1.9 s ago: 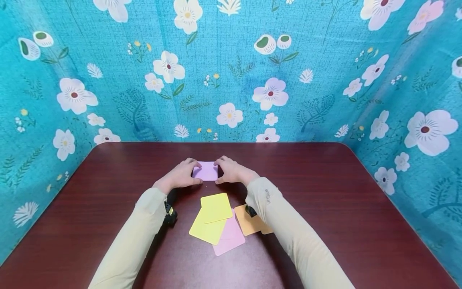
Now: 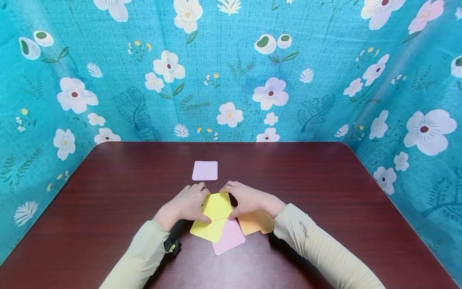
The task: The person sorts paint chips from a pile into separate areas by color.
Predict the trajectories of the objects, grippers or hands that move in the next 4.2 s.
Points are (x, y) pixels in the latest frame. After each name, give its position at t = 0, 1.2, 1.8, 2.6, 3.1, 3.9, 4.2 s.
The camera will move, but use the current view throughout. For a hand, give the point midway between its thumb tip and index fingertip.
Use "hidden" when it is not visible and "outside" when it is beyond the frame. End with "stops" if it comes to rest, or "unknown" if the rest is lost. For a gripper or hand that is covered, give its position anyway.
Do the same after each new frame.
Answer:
yellow paint chip: (217, 206) (232, 185) (233, 173) stops
left hand: (213, 210) (229, 187) (231, 175) (230, 173) (230, 174) (229, 175) (226, 177)
right hand: (227, 205) (242, 187) (244, 176) (242, 171) stops

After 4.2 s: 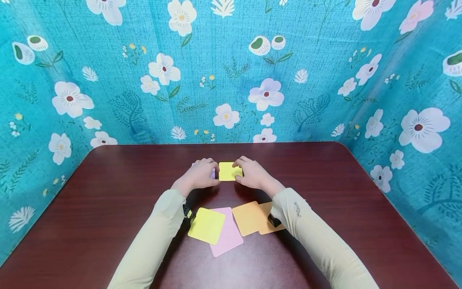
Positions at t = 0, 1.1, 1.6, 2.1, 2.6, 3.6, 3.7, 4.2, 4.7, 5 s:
yellow paint chip: (207, 226) (207, 226) (207, 226) (208, 226) (208, 225) (218, 209) (220, 207) (224, 197) (228, 187) (229, 183)
left hand: (223, 178) (212, 198) (211, 214) (207, 225) (207, 226) (217, 209) (218, 208) (222, 198) (226, 187) (228, 183)
right hand: (238, 172) (232, 195) (225, 212) (222, 227) (221, 232) (231, 212) (232, 211) (237, 199) (240, 188) (240, 184)

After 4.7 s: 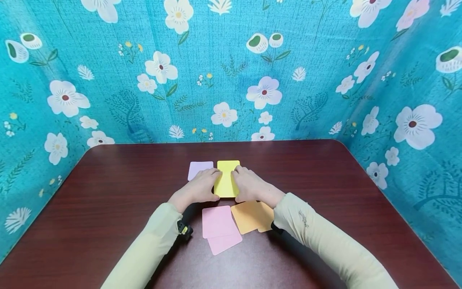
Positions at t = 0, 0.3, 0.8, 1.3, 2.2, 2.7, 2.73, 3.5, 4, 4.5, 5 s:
yellow paint chip: (226, 185) (227, 182) (229, 173) stops
left hand: (224, 185) (226, 181) (227, 174) (227, 170) (227, 171) (228, 170) (228, 170) (233, 175) (235, 184) (238, 199) (243, 216)
right hand: (238, 187) (239, 183) (239, 176) (238, 172) (239, 171) (239, 171) (239, 171) (240, 179) (244, 187) (246, 198) (254, 213)

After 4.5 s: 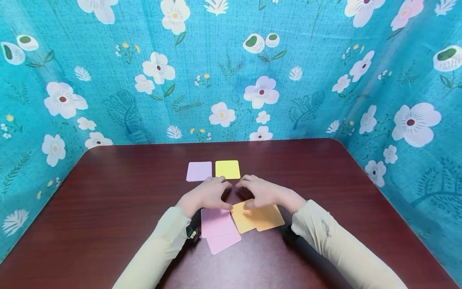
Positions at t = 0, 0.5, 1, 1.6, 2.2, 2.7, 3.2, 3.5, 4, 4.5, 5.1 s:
orange paint chip: (245, 217) (246, 216) (248, 217) (249, 215) (248, 211) (250, 208) (252, 197) (252, 190) (253, 180) (254, 172) (254, 170)
left hand: (236, 199) (241, 216) (243, 221) (243, 220) (243, 215) (246, 212) (248, 199) (250, 193) (252, 183) (254, 175) (254, 175)
right hand: (244, 197) (253, 212) (257, 217) (257, 216) (255, 212) (257, 208) (258, 197) (259, 191) (260, 182) (260, 174) (260, 172)

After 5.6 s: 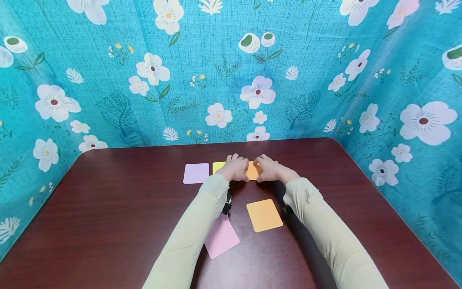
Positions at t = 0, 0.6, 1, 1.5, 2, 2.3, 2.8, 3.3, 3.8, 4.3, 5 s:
left hand: (252, 176) (251, 176) (252, 176) (254, 175) (255, 180) (255, 185) (260, 196) (261, 210) (262, 219) stops
right hand: (260, 173) (259, 173) (259, 172) (260, 171) (264, 179) (265, 184) (267, 196) (272, 209) (274, 213) stops

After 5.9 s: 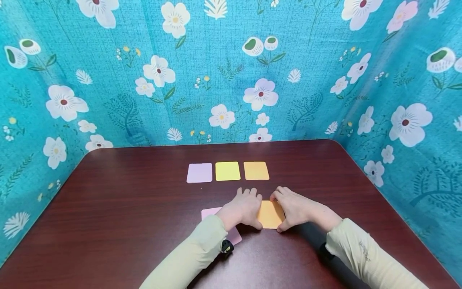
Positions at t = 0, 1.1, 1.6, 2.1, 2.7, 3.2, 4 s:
orange paint chip: (271, 214) (263, 185) (258, 175) (256, 170) stops
left hand: (263, 215) (258, 186) (255, 176) stops
right hand: (278, 216) (271, 186) (265, 176) (264, 172) stops

